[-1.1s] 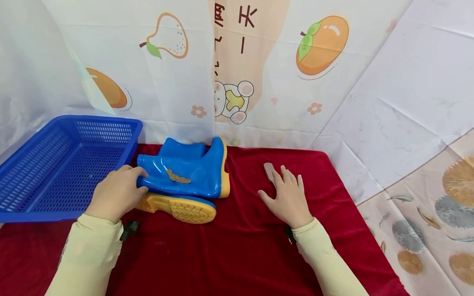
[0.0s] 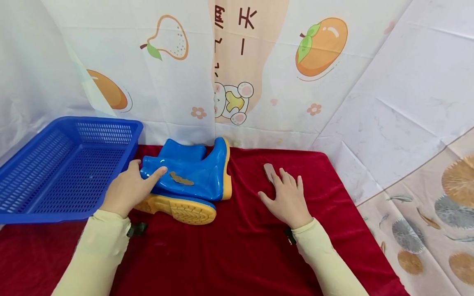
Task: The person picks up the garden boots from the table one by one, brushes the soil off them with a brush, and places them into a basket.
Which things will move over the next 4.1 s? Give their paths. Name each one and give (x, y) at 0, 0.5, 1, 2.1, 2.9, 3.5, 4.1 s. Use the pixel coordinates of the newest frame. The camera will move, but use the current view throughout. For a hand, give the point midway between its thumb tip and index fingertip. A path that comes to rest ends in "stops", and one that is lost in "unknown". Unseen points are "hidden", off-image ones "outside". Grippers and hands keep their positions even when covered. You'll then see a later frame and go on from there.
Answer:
blue rubber boot with yellow sole: (195, 176) (196, 174) (195, 168) (204, 164) (207, 162) (212, 161) (214, 160)
pink scrub brush: (273, 177) (273, 177) (273, 177) (274, 179) (273, 179) (276, 166) (254, 146)
left hand: (145, 165) (147, 160) (158, 157) (181, 166) (185, 158) (197, 162) (194, 173)
right hand: (265, 184) (262, 184) (260, 182) (279, 199) (283, 196) (285, 179) (263, 163)

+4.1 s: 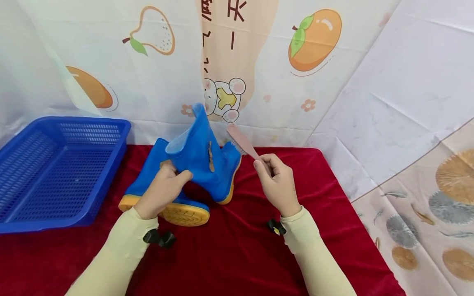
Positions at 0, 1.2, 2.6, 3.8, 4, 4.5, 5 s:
pink scrub brush: (245, 146) (229, 160) (227, 162) (230, 162) (230, 163) (222, 166) (227, 165)
left hand: (183, 175) (189, 164) (186, 161) (182, 158) stops
right hand: (255, 164) (238, 170) (235, 169) (236, 169) (236, 169) (231, 174) (234, 172)

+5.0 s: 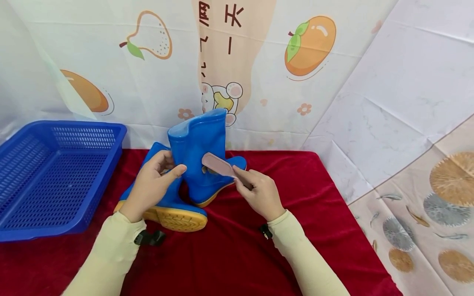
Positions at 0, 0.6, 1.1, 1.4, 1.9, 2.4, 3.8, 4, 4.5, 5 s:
left hand: (179, 162) (184, 164) (177, 161) (180, 163) (182, 163) (172, 159) (182, 164) (187, 166) (172, 160) (189, 168)

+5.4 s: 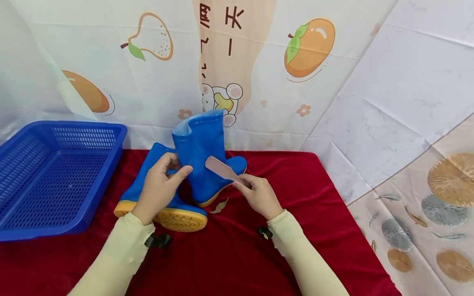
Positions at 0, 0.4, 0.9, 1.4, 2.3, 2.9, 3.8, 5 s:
blue rubber boot with yellow sole: (202, 162) (205, 162) (200, 161) (203, 162) (210, 164) (208, 164) (187, 153) (210, 165)
pink scrub brush: (226, 172) (225, 166) (226, 173) (229, 167) (234, 161) (235, 161) (235, 163) (235, 170)
left hand: (183, 165) (185, 166) (178, 163) (183, 165) (189, 169) (190, 176) (168, 162) (201, 191)
right hand: (231, 184) (231, 180) (232, 185) (237, 182) (243, 182) (244, 182) (243, 182) (239, 185)

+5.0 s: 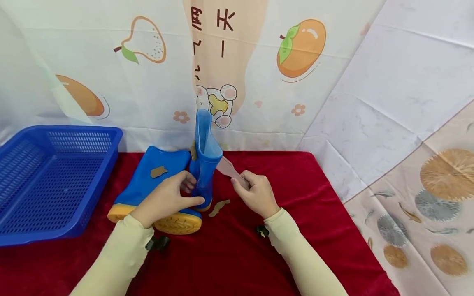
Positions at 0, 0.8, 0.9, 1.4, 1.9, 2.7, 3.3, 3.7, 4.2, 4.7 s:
blue rubber boot with yellow sole: (204, 166) (214, 165) (214, 165) (213, 165) (217, 168) (206, 164) (210, 164) (221, 154) (221, 166) (218, 165)
pink scrub brush: (230, 170) (240, 165) (242, 165) (241, 162) (253, 162) (243, 152) (236, 156) (249, 148) (244, 151) (238, 153)
left hand: (197, 192) (212, 191) (207, 187) (195, 146) (201, 153) (198, 151) (200, 153) (205, 146) (198, 156) (194, 159)
right hand: (234, 186) (241, 179) (242, 179) (244, 177) (251, 172) (250, 173) (243, 176) (252, 171) (247, 170) (243, 173)

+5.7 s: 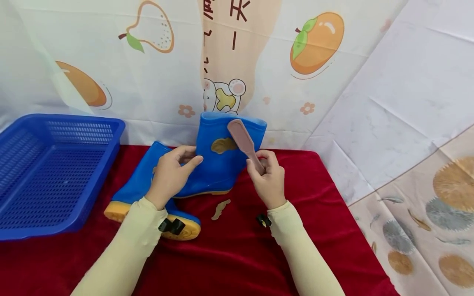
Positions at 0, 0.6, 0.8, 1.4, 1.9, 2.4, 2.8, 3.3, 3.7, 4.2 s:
pink scrub brush: (244, 142) (229, 155) (228, 155) (230, 155) (231, 156) (231, 157) (225, 157) (230, 160) (225, 160) (229, 156)
right hand: (248, 159) (239, 167) (238, 167) (239, 169) (240, 170) (242, 171) (236, 172) (245, 176) (237, 174) (240, 168)

